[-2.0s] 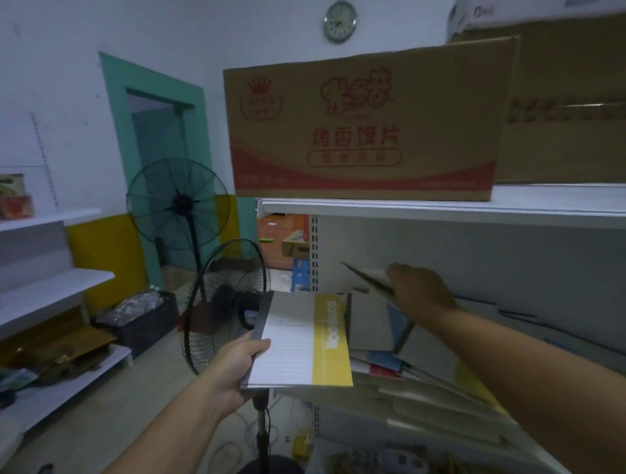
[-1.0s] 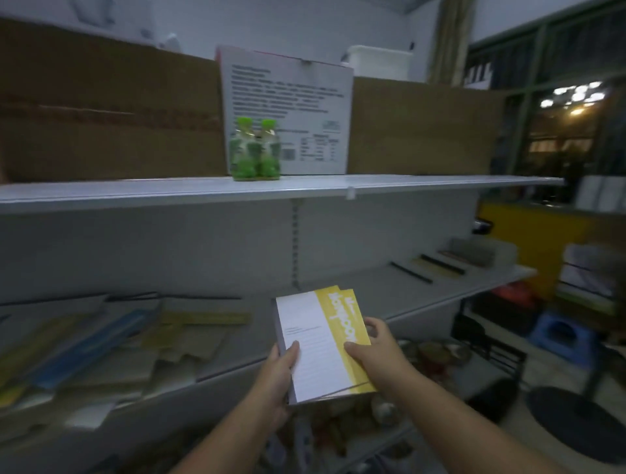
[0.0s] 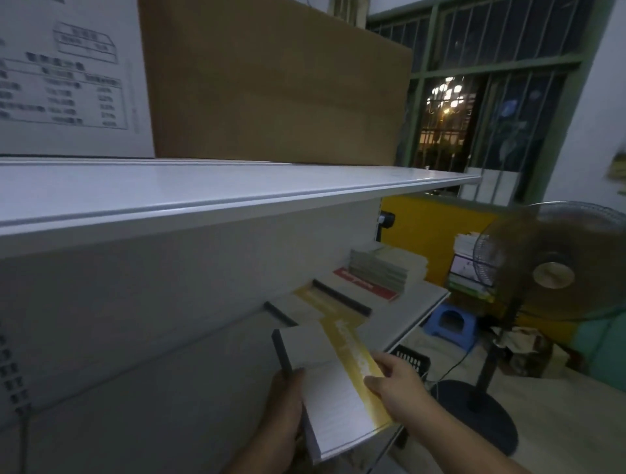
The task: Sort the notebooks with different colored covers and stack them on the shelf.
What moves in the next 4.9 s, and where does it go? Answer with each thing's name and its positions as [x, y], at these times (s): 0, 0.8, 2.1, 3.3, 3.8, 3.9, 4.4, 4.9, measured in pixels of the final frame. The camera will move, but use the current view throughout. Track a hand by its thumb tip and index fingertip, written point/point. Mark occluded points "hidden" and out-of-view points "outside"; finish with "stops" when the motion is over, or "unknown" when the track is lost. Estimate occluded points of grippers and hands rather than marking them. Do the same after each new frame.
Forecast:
yellow and white notebook: [333, 383] [317, 314] stops
left hand: [303, 369]/[307, 367] [351, 330]/[315, 301] [134, 378]/[94, 350] unknown
right hand: [371, 386]/[358, 364] [335, 300]/[331, 299] [279, 338]/[265, 304] unknown

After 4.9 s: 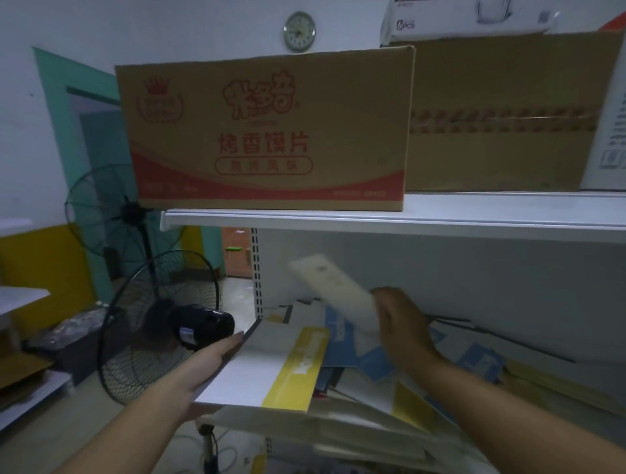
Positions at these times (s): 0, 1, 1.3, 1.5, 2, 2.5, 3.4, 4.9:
yellow and white notebook: [266, 366] [236, 411] [271, 412] [359, 455] outside outside hidden hidden
blue and white notebook: [337, 291] [221, 362] hidden hidden hidden hidden hidden hidden
blue and white notebook: [337, 342] [296, 347] [295, 340] [395, 377] outside outside outside outside
left hand: [248, 335]/[264, 355] [199, 367]/[206, 362] [257, 322]/[282, 352] [357, 384]/[362, 376] outside outside outside outside
right hand: [378, 301]/[369, 299] [314, 309]/[309, 316] [300, 392]/[306, 388] [409, 444]/[383, 386] outside outside outside outside

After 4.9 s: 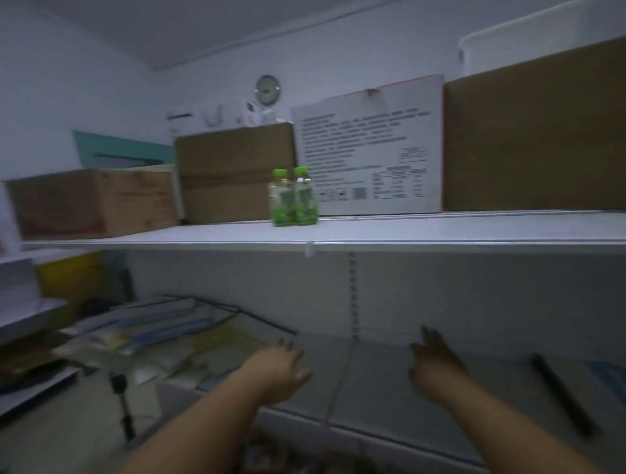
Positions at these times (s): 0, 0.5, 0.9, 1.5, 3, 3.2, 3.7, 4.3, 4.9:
blue and white notebook: [155, 311] [155, 311] [155, 311] [148, 308] [88, 334] [93, 333] [118, 345] hidden hidden
blue and white notebook: [174, 326] [174, 326] [174, 326] [174, 326] [112, 314] [118, 312] [151, 332] outside outside
yellow and white notebook: hidden hidden hidden hidden [112, 311] [111, 313] [110, 303] [278, 417] [528, 449]
left hand: [312, 366]/[303, 344] [48, 411]/[53, 378] [60, 355]/[65, 342] [77, 313]/[90, 319] [63, 311]/[76, 301] [71, 306]/[80, 302] [116, 300]/[131, 312] [273, 396]/[283, 394] [510, 419]/[518, 416]
right hand: [408, 362]/[406, 335] [146, 415]/[140, 387] [146, 349]/[144, 344] [141, 314]/[143, 316] [63, 336]/[112, 311] [104, 334]/[122, 319] [120, 330]/[119, 318] [302, 451]/[309, 425] outside/[578, 450]

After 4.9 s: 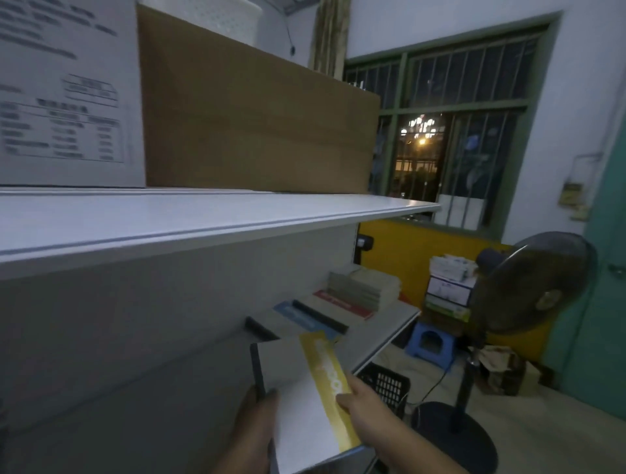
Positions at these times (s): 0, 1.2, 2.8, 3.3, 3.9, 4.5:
yellow and white notebook: [305, 401] [336, 303] hidden hidden hidden hidden
left hand: [287, 386]/[281, 377] [347, 323]/[329, 302] unknown
right hand: [339, 399]/[324, 374] [351, 308]/[351, 314] unknown

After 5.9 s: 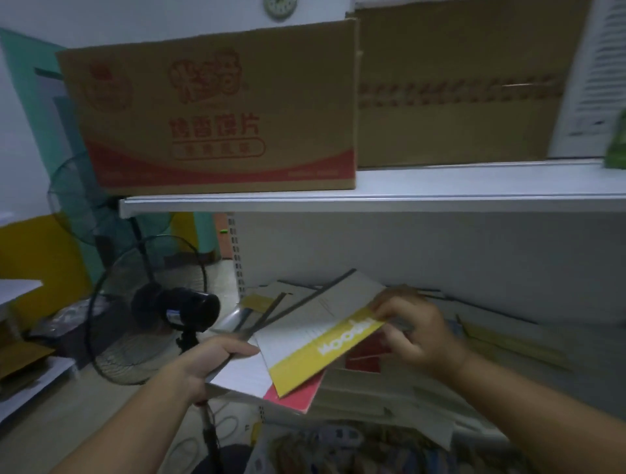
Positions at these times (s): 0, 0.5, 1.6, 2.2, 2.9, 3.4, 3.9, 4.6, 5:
red and white notebook: [269, 383] outside hidden hidden hidden hidden hidden hidden hidden
yellow and white notebook: [321, 330] [613, 422] outside outside outside stops
blue and white notebook: [420, 311] [420, 311] [420, 311] [420, 311] [420, 311] [420, 311] [420, 311] [420, 311] [396, 302]
left hand: [258, 356]/[263, 351] [575, 409]/[562, 396] outside outside outside outside outside [528, 434]/[471, 377] [420, 358]/[404, 350]
right hand: [380, 320]/[374, 319] outside outside outside outside outside outside [483, 366]/[453, 344] [423, 322]/[420, 315]

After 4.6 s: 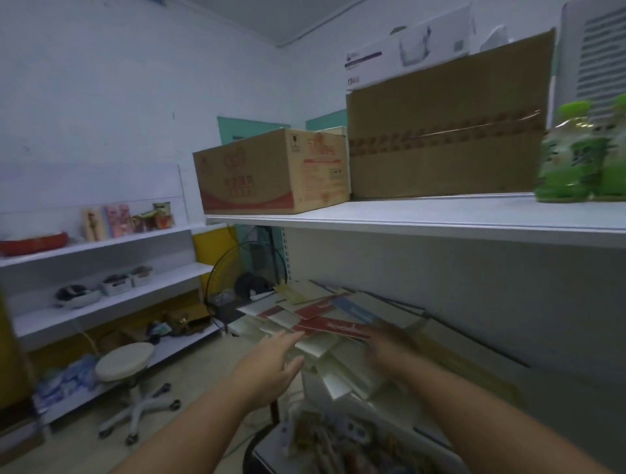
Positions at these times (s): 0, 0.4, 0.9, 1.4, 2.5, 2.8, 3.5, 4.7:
blue and white notebook: [372, 311] [359, 301] [263, 292] [227, 295] [246, 304] [264, 319] outside hidden
yellow and white notebook: [301, 291] [301, 291] [301, 291] [319, 296] [283, 295] [307, 314] hidden hidden
red and white notebook: hidden hidden hidden hidden [307, 285] [277, 277] outside hidden
left hand: [307, 353]/[306, 324] [308, 319]/[313, 319] [250, 301]/[268, 295] [214, 300]/[231, 289] [239, 292]/[245, 283] [262, 288]/[269, 283] outside unknown
right hand: [366, 346]/[362, 331] [369, 320]/[376, 317] [298, 275]/[296, 273] [294, 296]/[303, 300] [313, 289]/[316, 289] [287, 292]/[289, 293] outside unknown

